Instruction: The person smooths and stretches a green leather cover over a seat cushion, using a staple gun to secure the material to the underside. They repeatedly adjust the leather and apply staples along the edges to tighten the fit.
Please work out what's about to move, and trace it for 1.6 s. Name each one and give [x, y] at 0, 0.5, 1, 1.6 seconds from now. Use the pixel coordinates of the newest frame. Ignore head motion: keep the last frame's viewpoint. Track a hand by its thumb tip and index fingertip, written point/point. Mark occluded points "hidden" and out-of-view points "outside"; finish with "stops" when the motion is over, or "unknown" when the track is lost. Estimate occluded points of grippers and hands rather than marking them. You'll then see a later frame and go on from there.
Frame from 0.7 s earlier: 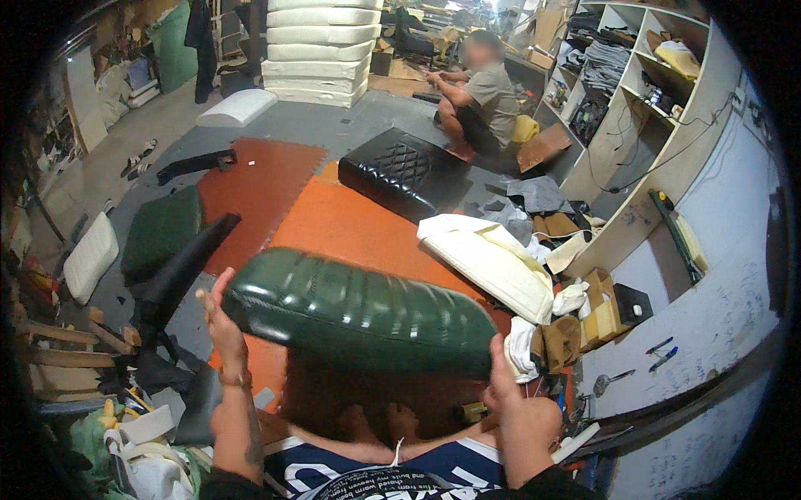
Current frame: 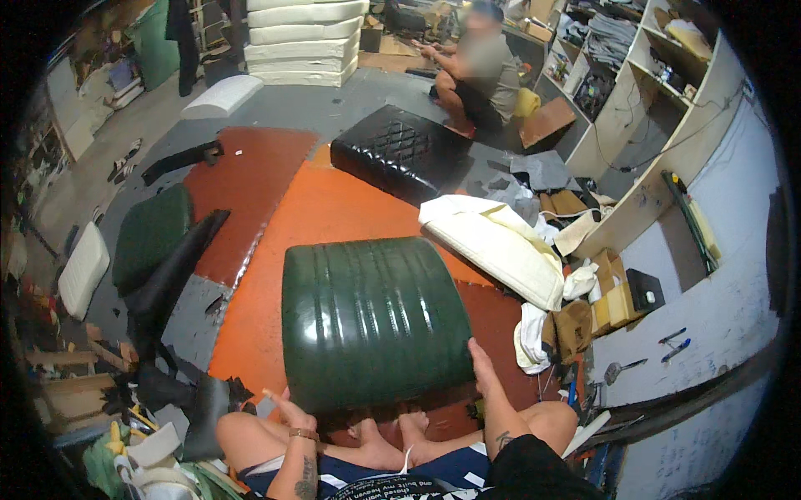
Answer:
left hand: [264, 390]/[293, 377] [304, 316]/[286, 296] [309, 338]/[292, 314] [305, 338]/[282, 316]
right hand: [474, 338]/[465, 344] [442, 267]/[461, 248] [357, 289]/[362, 265] [357, 266]/[372, 243]

